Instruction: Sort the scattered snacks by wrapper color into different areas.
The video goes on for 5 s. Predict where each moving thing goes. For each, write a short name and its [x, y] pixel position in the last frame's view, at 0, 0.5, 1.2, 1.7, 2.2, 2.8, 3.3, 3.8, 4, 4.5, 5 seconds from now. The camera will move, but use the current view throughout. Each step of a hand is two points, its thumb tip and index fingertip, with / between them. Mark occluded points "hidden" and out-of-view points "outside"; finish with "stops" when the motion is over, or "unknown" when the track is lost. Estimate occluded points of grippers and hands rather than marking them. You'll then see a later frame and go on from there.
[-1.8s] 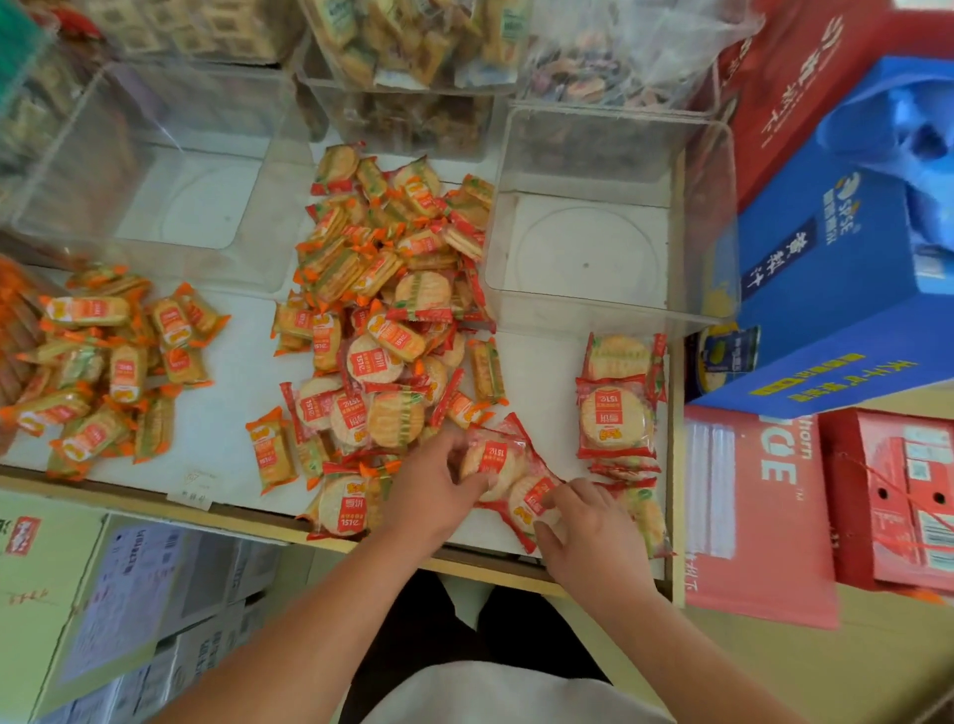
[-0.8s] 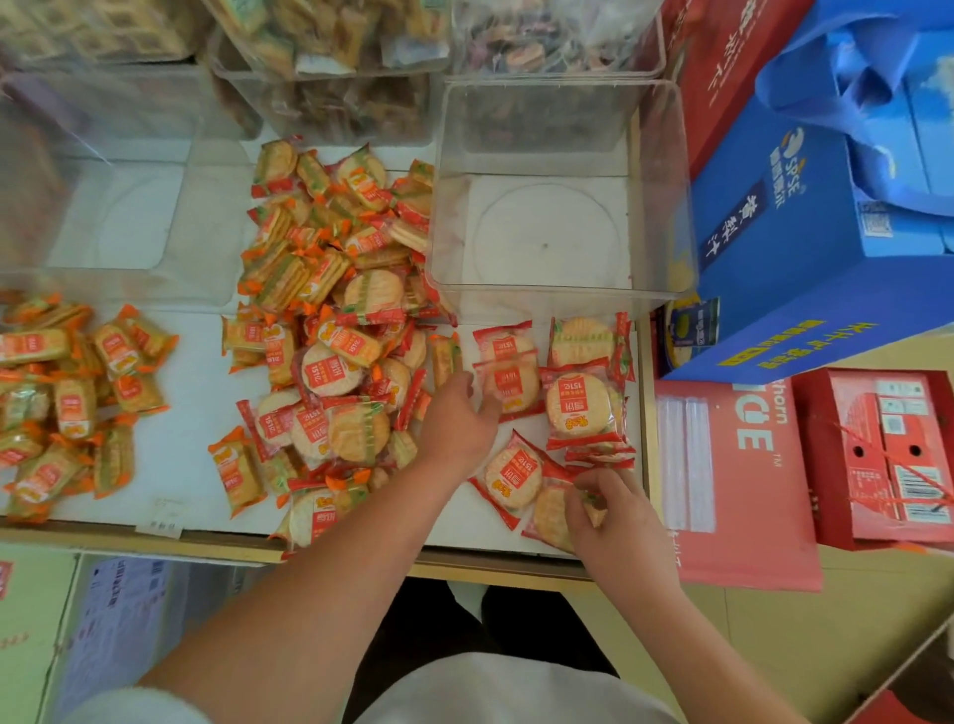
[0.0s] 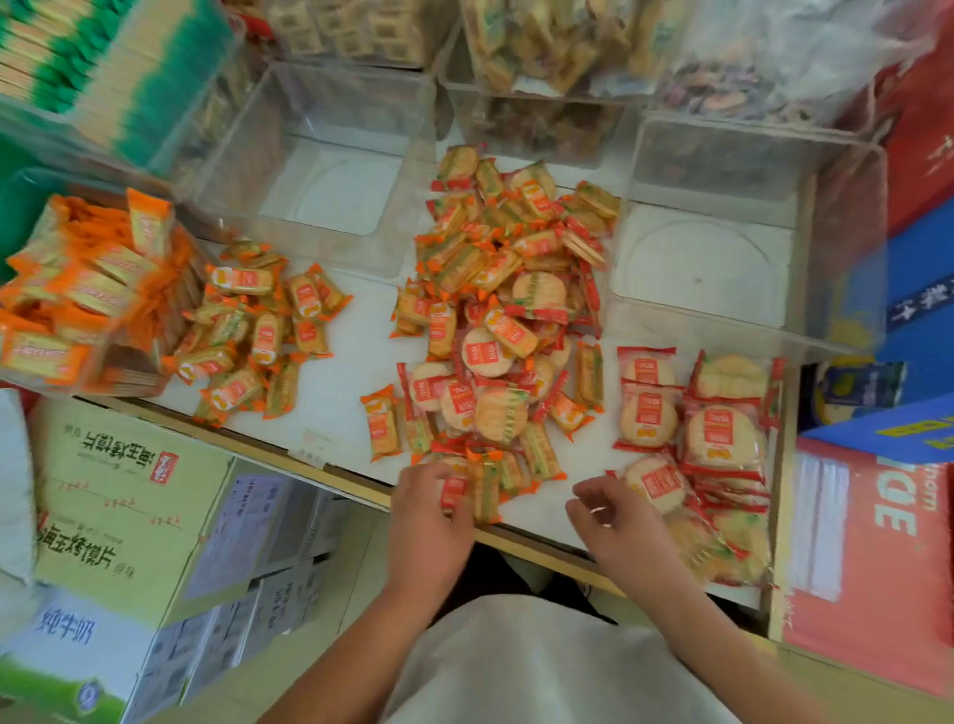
round cracker pack in red wrapper: [447, 485] [442, 462] [477, 408] [557, 448] [643, 468] stops
red-edged round cracker pack with green print: [501, 412] [500, 413] [591, 453] [701, 539] [703, 531] [718, 521] [730, 527] stops
round cracker pack in red wrapper: [431, 385] [431, 385] [431, 385] [431, 385] [431, 385] [431, 385] [431, 385] [426, 370] [398, 371] [392, 346] [598, 484]
round cracker pack in red wrapper: [486, 352] [486, 352] [486, 352] [486, 352] [486, 352] [486, 352] [486, 352] [473, 338] [473, 333] [473, 306] [672, 530]
left hand: [470, 495]/[456, 472] [433, 462]/[429, 435] [476, 415]/[457, 394] [578, 468]/[540, 430] [656, 487]/[623, 449] [573, 477]/[571, 462] [375, 423]/[370, 410] [428, 378]/[421, 341] [401, 370]/[389, 345] [389, 350]/[376, 327] [591, 487]/[570, 465]
right hand: [572, 500]/[575, 492] [488, 417]/[530, 383] [596, 445]/[612, 430] [734, 540]/[749, 535] [735, 541]/[753, 540] [702, 501]/[716, 485] [474, 405]/[488, 394] [455, 357]/[462, 331] [469, 349]/[465, 294] [471, 307]/[484, 298] [693, 530]/[715, 547]

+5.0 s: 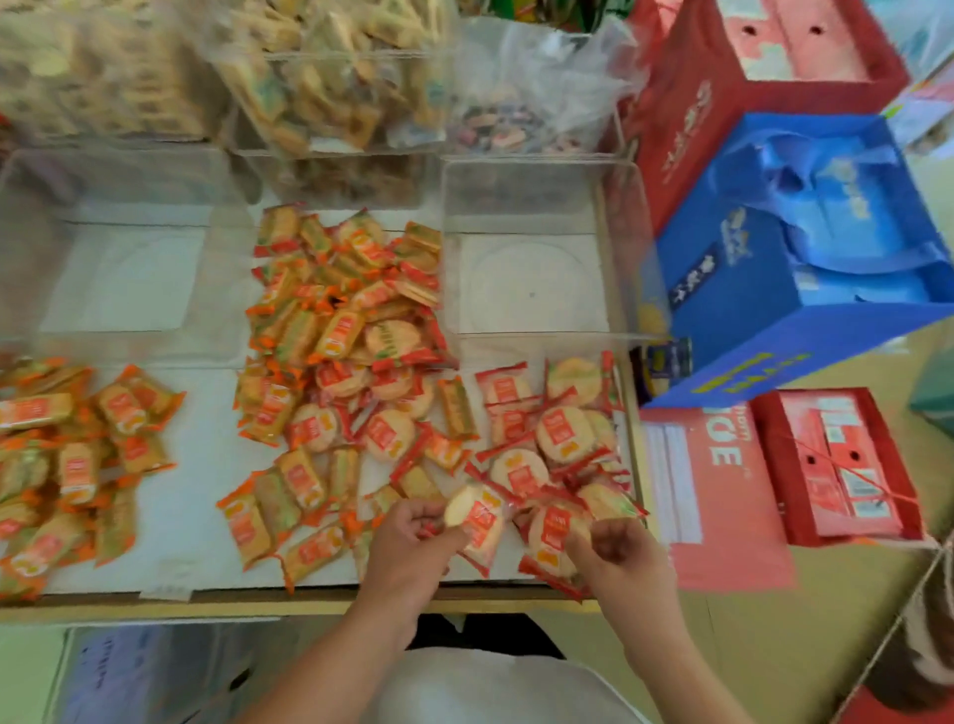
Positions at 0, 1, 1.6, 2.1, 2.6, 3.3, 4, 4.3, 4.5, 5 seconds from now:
round cracker pack in red wrapper: [477, 519] [517, 424] stops
round cracker pack in red wrapper: [555, 537] [597, 496] stops
bunch of orange-wrapped biscuit packs: [256, 515] [256, 515] [256, 479] [224, 468] [315, 537] [280, 522] [109, 491] outside outside outside
bunch of orange-wrapped biscuit packs: [405, 493] [405, 493] [394, 493] [418, 490] [410, 507] [373, 510] [250, 483] [139, 470] [120, 465] [100, 480]
left hand: [470, 527]/[447, 511] [303, 585]/[294, 563] [292, 484]/[232, 456] [245, 493]/[210, 447] [326, 558]/[305, 504] [285, 551]/[262, 500] [135, 517]/[96, 472] outside outside outside
right hand: [566, 535]/[588, 543] [410, 556]/[425, 509] [371, 520]/[404, 502] [403, 522]/[436, 471] [383, 540]/[429, 476] [349, 537]/[400, 481] [227, 515]/[264, 467] [109, 501]/[152, 460] [68, 495]/[153, 450] [94, 496]/[129, 464]

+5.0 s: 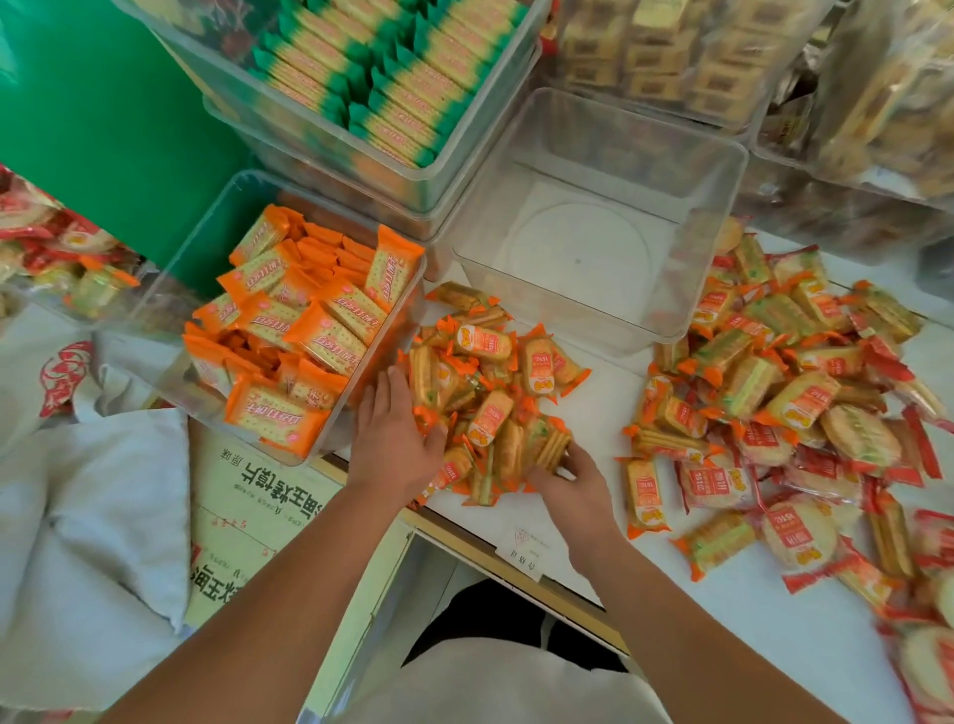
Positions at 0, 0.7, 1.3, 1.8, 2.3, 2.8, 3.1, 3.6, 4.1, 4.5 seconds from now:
small stack of orange-wrapped biscuit packs: [644, 494] [632, 485] [646, 469] [614, 494] [671, 438] [628, 512] [591, 504] [631, 506] [928, 653] outside
oblong biscuit pack in orange wrapper: [717, 542] [713, 536] [694, 537] [686, 582] [748, 572] [713, 554] [650, 515] [668, 522] outside outside
left hand: [439, 427]/[393, 370] [656, 542]/[664, 492] [669, 500]/[680, 450] [626, 522]/[620, 468] [685, 480]/[673, 427] [664, 561]/[634, 518] [643, 533]/[604, 471] [670, 523]/[656, 501] outside outside
right hand: [527, 460]/[546, 436] [714, 563]/[728, 534] [717, 553]/[734, 513] [702, 581]/[735, 582] [774, 555]/[778, 569] [727, 542]/[734, 564] [665, 500]/[666, 516] [694, 512]/[673, 502] outside outside

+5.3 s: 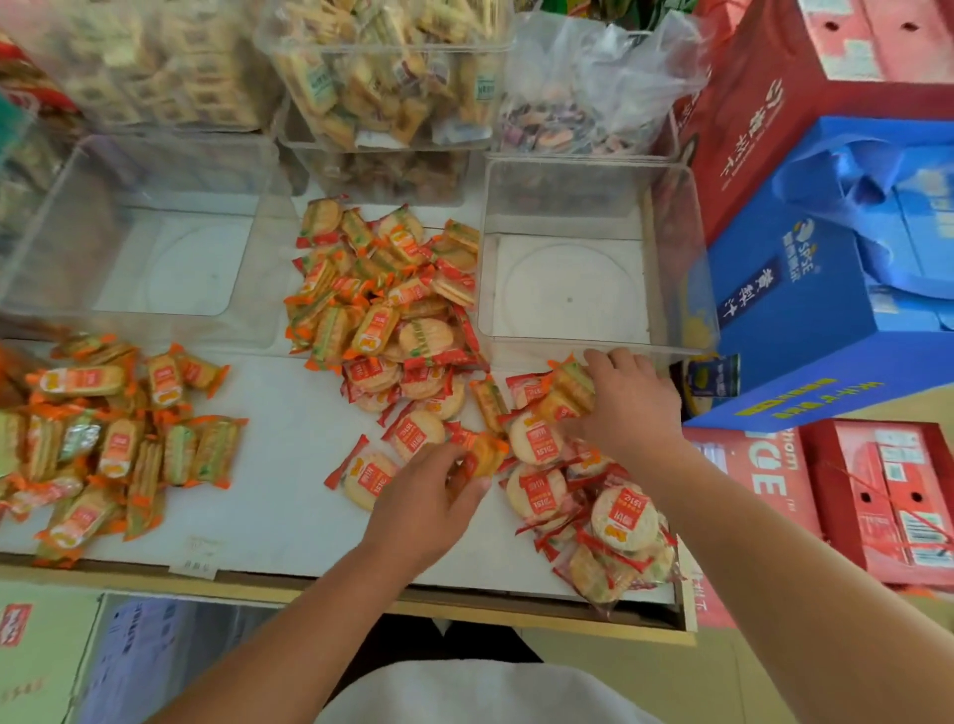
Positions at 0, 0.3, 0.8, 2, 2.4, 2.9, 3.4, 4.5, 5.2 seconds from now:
round cracker pack in red wrapper: [370, 478] [370, 478] [370, 478] [309, 467] [218, 446] [194, 402] [203, 399] stops
round cracker pack in red wrapper: [417, 434] [417, 434] [417, 434] [362, 432] [222, 444] [203, 402] [253, 378] stops
oblong biscuit pack in orange wrapper: [329, 334] [329, 334] [329, 334] [329, 334] [329, 334] [329, 334] [328, 332] [244, 422] [153, 518]
oblong biscuit pack in orange wrapper: [474, 455] [559, 451] [606, 472] stops
left hand: [490, 474]/[476, 448] [561, 467]/[556, 439] [583, 491]/[578, 462] [272, 466]/[254, 465] [180, 437]/[175, 429] [98, 413]/[96, 391] [299, 345]/[306, 321] [255, 432]/[235, 388] [164, 523]/[153, 497]
right hand: [560, 416]/[593, 353] [635, 452]/[650, 429] [634, 507]/[635, 488] [352, 436]/[354, 432] [194, 419]/[197, 434] [168, 383]/[232, 374] [330, 359]/[333, 362] [346, 357]/[307, 332] [343, 391]/[313, 343]

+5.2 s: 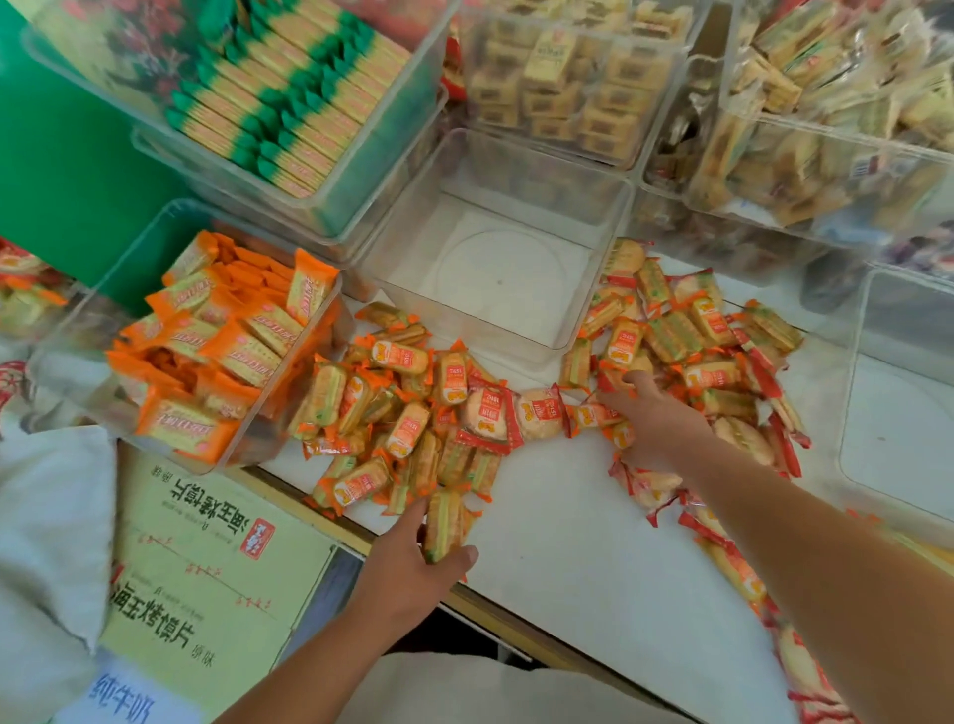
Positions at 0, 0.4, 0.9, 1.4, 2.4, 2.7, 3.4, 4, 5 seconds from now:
small stack of orange-wrapped biscuit packs: [914, 561] [914, 561] [914, 561] [914, 561] [914, 561] [914, 561] [914, 561] [914, 561] [903, 577]
round cracker pack in red wrapper: [487, 412] [487, 412] [487, 412] [487, 412] [496, 419] [513, 403] [790, 672] [901, 712] [768, 675]
round cracker pack in red wrapper: [541, 412] [541, 412] [541, 412] [541, 412] [545, 411] [556, 415] [818, 662] [910, 704] [718, 648]
oblong biscuit pack in orange wrapper: [443, 524] [430, 520] [394, 415] [455, 522] [433, 529] stops
oblong biscuit pack in orange wrapper: [596, 413] [593, 427] [495, 492] [507, 551] [505, 524] stops
oblong biscuit pack in orange wrapper: [937, 689] [937, 689] [937, 689] [937, 689] [937, 689] [937, 689] [937, 689] [937, 689] [914, 680]
left hand: [475, 547]/[456, 509] [458, 545]/[444, 510] [418, 439]/[405, 417] [445, 547]/[435, 495] [494, 429]/[478, 388] [510, 406]/[519, 388] [800, 645]/[800, 641] [799, 616]/[791, 602] [874, 620]/[916, 558]
right hand: [626, 459]/[601, 394] [580, 449]/[592, 413] [485, 469]/[493, 475] [504, 519]/[519, 525] [532, 414]/[565, 403] [544, 413]/[554, 414] [838, 676]/[864, 646] [924, 720]/outside [943, 697]/outside

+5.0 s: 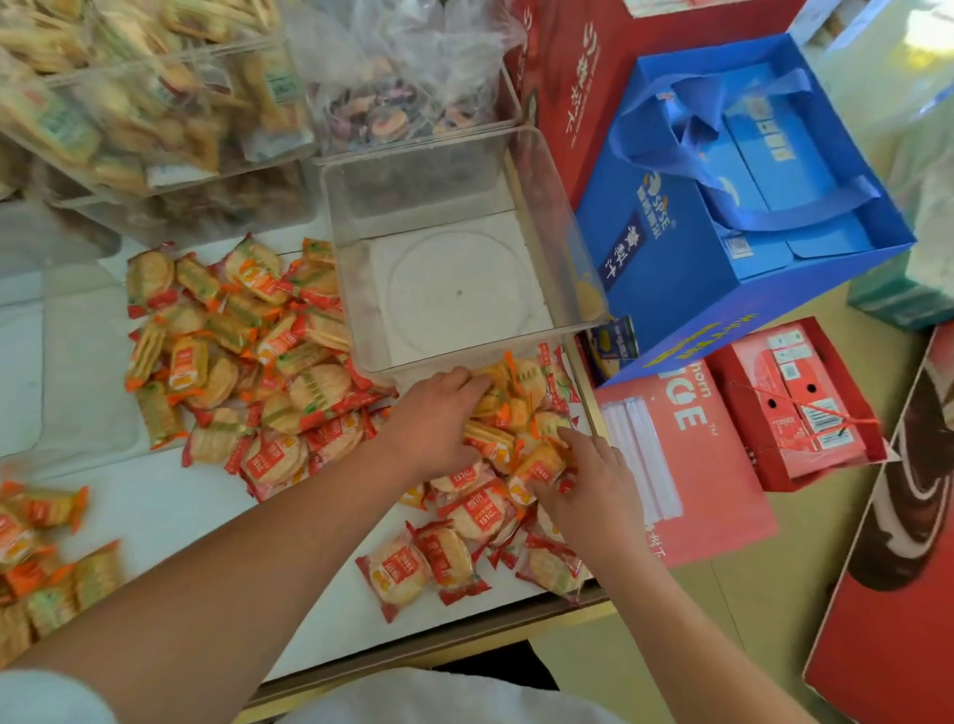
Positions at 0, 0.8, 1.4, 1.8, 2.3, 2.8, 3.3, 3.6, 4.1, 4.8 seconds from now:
small stack of orange-wrapped biscuit packs: [495, 400] [508, 419] [479, 421] [313, 542] [12, 582] outside outside stops
oblong biscuit pack in orange wrapper: [537, 470] [608, 475] [592, 481] [436, 525] [152, 559] [84, 554] [117, 514] stops
red-edged round cracker pack with green print: [319, 388] [319, 388] [319, 388] [319, 388] [319, 388] [319, 388] [319, 388] [319, 388] [311, 393] [305, 411]
round cracker pack in red wrapper: hidden hidden hidden hidden [286, 412] [286, 412] [286, 412] [286, 412] [280, 453] [213, 464]
left hand: [477, 456]/[486, 383] [489, 452]/[493, 401] [488, 458]/[481, 377] [334, 576]/[286, 515] outside outside [137, 575]/[128, 541] [272, 468]/[250, 410] [266, 508]/[271, 452] [192, 509]/[181, 450]
right hand: [530, 480]/[562, 429] [596, 484]/[625, 454] [573, 495]/[601, 463] [394, 550]/[414, 506] [77, 589]/[105, 554] [28, 583]/[31, 571] [204, 526]/[200, 518] [289, 439]/[288, 415] [316, 437]/[309, 406] [319, 434]/[322, 395]

